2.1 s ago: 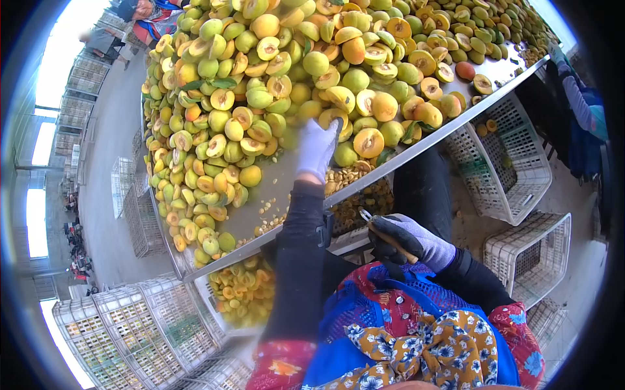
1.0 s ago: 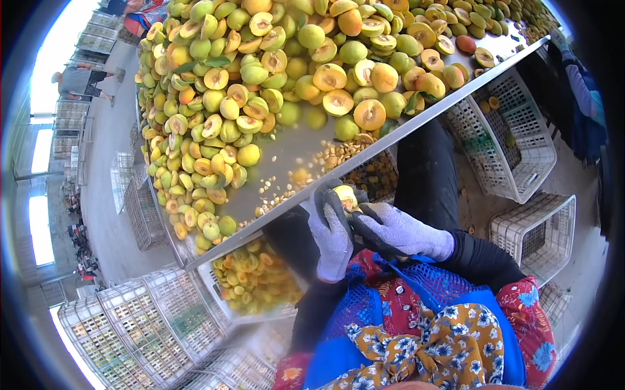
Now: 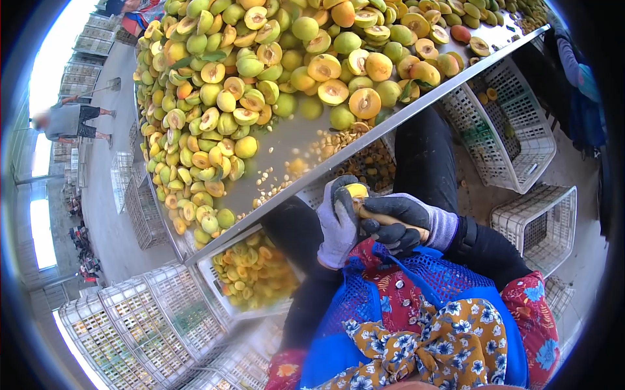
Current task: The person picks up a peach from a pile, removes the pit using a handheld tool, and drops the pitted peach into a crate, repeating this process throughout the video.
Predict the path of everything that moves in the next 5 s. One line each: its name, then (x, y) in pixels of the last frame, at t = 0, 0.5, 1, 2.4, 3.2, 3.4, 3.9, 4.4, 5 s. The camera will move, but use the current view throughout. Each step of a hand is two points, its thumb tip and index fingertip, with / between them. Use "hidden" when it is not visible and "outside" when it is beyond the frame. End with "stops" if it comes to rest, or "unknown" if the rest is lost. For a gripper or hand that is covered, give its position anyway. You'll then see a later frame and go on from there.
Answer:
wooden-handled pitting tool: (385, 219) (384, 215) (390, 207) (346, 206) (364, 216) (355, 226) (371, 204) (384, 169) (348, 192)
yellow peach half: (355, 194) (316, 202) hidden hidden hidden hidden hidden hidden hidden
yellow peach half: (333, 93) (333, 93) (333, 93) (328, 196) (348, 198) (334, 198) hidden hidden hidden
orange-yellow peach half: (364, 102) (364, 102) (364, 102) (364, 102) (364, 102) (364, 102) (364, 102) (345, 122) (335, 179)
left hand: (344, 188)/(350, 179) (312, 199)/(311, 190) (325, 99)/(308, 106) (312, 192)/(319, 183) (334, 197)/(345, 184) (315, 197)/(322, 185) (287, 172)/(270, 160) (346, 115)/(329, 106) (313, 176)/(315, 168)
right hand: (369, 200)/(375, 224) (372, 193)/(375, 223) (379, 190)/(377, 210) (344, 219)/(354, 207) (362, 197)/(354, 218) (354, 204)/(358, 232) (361, 191)/(355, 203) (384, 173)/(385, 175) (347, 212)/(350, 199)

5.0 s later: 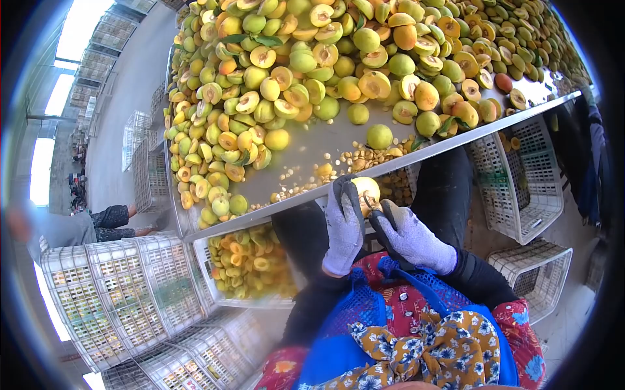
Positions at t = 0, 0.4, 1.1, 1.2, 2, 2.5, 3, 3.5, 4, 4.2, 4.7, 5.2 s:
wooden-handled pitting tool: (378, 210) (393, 228) (394, 233) (395, 233) (411, 225) (394, 208) (382, 225) (386, 229) (390, 227) (391, 227) (383, 234) (403, 239)
orange-yellow peach half: (364, 193) (377, 202) (380, 206) (383, 204) hidden hidden hidden hidden hidden hidden hidden hidden
green-skinned peach half: (380, 136) (380, 136) (380, 136) (380, 136) (385, 135) (367, 195) (371, 210) (377, 213) (372, 219) (375, 217) (369, 217) (366, 214)
left hand: (350, 187)/(350, 180) (361, 196)/(371, 189) (362, 198)/(375, 194) (362, 195)/(374, 192) (393, 135)/(379, 117) (338, 170)/(374, 175) (354, 198)/(368, 196) (365, 197)/(375, 199) (363, 203)/(370, 205) (360, 199)/(374, 203) (357, 204)/(369, 204) (357, 203)/(368, 199)
right hand: (373, 228)/(378, 216) (388, 211)/(388, 231) (394, 217)/(390, 242) (392, 217)/(386, 242) (409, 210)/(400, 229) (392, 221)/(401, 211) (376, 235)/(382, 231) (383, 233)/(384, 242) (387, 239)/(400, 231) (388, 239)/(400, 231) (378, 235)/(380, 242) (397, 221)/(390, 244)

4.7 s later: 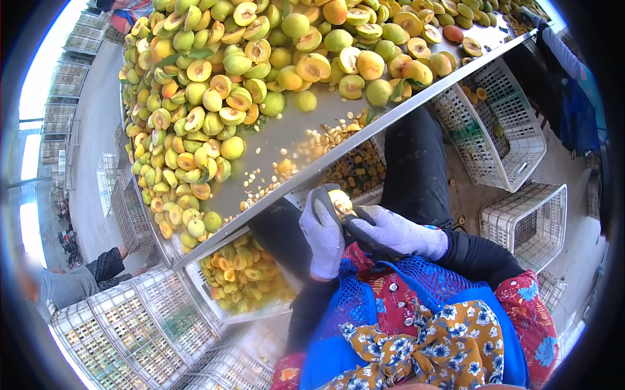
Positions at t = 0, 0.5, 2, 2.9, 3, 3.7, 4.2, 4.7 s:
wooden-handled pitting tool: (353, 217) (375, 218) (360, 189) (379, 211) (381, 210) (386, 200) (355, 182) (371, 218)
orange-yellow peach half: (312, 67) (312, 67) (343, 184) (358, 189) (330, 188) hidden hidden hidden
yellow peach half: (290, 78) (290, 78) (290, 78) (290, 78) (290, 78) (294, 75) (331, 170) (338, 186)
left hand: (318, 194)/(333, 190) (318, 192)/(330, 186) (332, 176)/(330, 165) (334, 180)/(344, 171) (301, 183)/(315, 179) (308, 72)/(285, 68) (296, 162)/(333, 148) (323, 184)/(329, 172)
right hand: (348, 221)/(354, 227) (365, 201)/(361, 227) (357, 201)/(369, 193) (373, 197)/(378, 221) (378, 194)/(381, 221) (372, 184)/(373, 198) (357, 199)/(359, 185) (354, 200)/(359, 222)

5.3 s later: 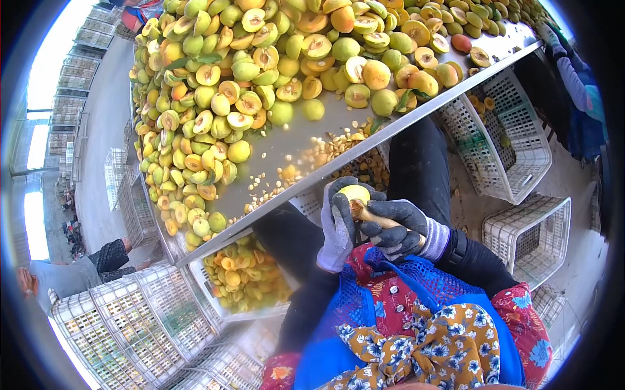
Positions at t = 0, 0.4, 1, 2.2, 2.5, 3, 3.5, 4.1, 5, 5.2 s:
wooden-handled pitting tool: (381, 220) (375, 217) (378, 201) (356, 188) (345, 204) (355, 225) (369, 230) (386, 210) (352, 204) (353, 211)
yellow peach half: (353, 198) (351, 194) (236, 239) hidden hidden hidden hidden hidden hidden hidden
pale-fleshed peach half: (355, 69) (355, 69) (355, 69) (323, 186) (325, 199) (336, 204) (337, 204) hidden hidden hidden
yellow peach half: hidden hidden hidden (330, 112) (330, 112) (330, 112) (330, 112) (330, 112) (338, 192) (339, 198)
left hand: (336, 194)/(354, 182) (330, 188)/(348, 179) (245, 233)/(224, 232) (297, 175)/(317, 170) (306, 189)/(321, 183) (318, 201)/(326, 193) (318, 194)/(337, 187) (330, 111)/(303, 93) (317, 182)/(330, 178) (322, 190)/(330, 182)
right hand: (371, 203)/(374, 226) (371, 200)/(373, 223) (366, 186)/(360, 202) (356, 200)/(360, 190) (348, 221)/(348, 207) (343, 223)/(352, 242) (361, 210)/(360, 237) (375, 190)/(365, 207) (349, 216)/(361, 208) (349, 221)/(357, 227)

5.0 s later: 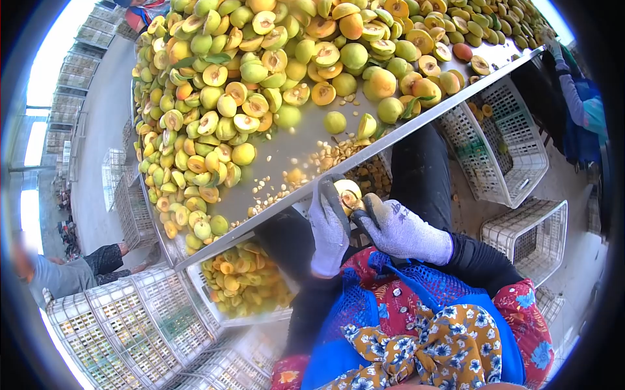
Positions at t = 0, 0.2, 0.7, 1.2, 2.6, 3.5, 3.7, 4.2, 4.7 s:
wooden-handled pitting tool: (361, 206) (362, 213) (364, 214) (367, 214) (377, 230) (383, 163) (381, 169) (374, 193) (344, 207)
yellow peach half: (347, 194) (349, 200) (354, 201) (356, 201) (360, 208) hidden hidden hidden hidden
orange-yellow peach half: hidden hidden hidden hidden hidden hidden hidden (269, 111) (308, 189)
left hand: (327, 184)/(339, 180) (333, 192)/(340, 185) (337, 191)/(346, 187) (338, 193)/(347, 187) (348, 199)/(358, 195) outside (289, 18)/outside (258, 102)/(268, 100) (281, 185)/(295, 173)
right hand: (359, 218)/(370, 210) (359, 222)/(365, 229) (364, 230)/(372, 217) (364, 230)/(372, 221) (369, 216)/(375, 235) (382, 178)/(383, 162) (380, 190)/(374, 171) (367, 204)/(364, 200) (347, 218)/(354, 211)

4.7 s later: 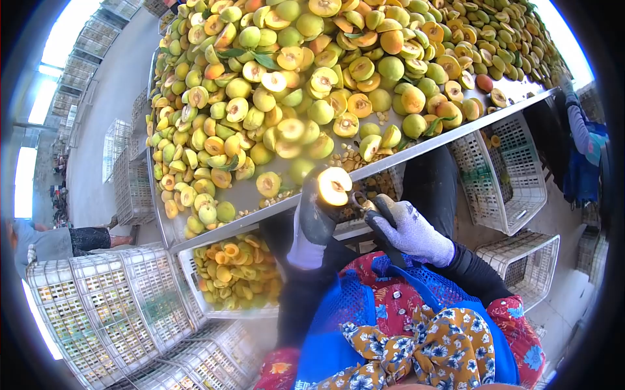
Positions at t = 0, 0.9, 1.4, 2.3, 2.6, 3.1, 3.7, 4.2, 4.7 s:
wooden-handled pitting tool: (369, 208) (377, 225) (376, 221) (393, 232) (400, 219) (365, 228) (352, 228) (340, 233) (344, 235)
orange-yellow peach half: (334, 186) (366, 208) (369, 208) (377, 215) (271, 243) hidden hidden hidden hidden
left hand: (308, 178)/(323, 169) (356, 209)/(359, 195) (355, 208)/(363, 193) (359, 206)/(373, 200) (274, 240)/(266, 233) (241, 265)/(228, 261) (226, 269)/(213, 262) (200, 285)/(191, 294) (266, 281)/(253, 276)
right hand: (371, 218)/(377, 212) (376, 254)/(364, 243) (372, 233)/(378, 234) (394, 217)/(389, 238) (405, 204)/(400, 227) (367, 213)/(360, 230) (352, 212)/(342, 229) (344, 222)/(336, 239) (345, 223)/(338, 239)

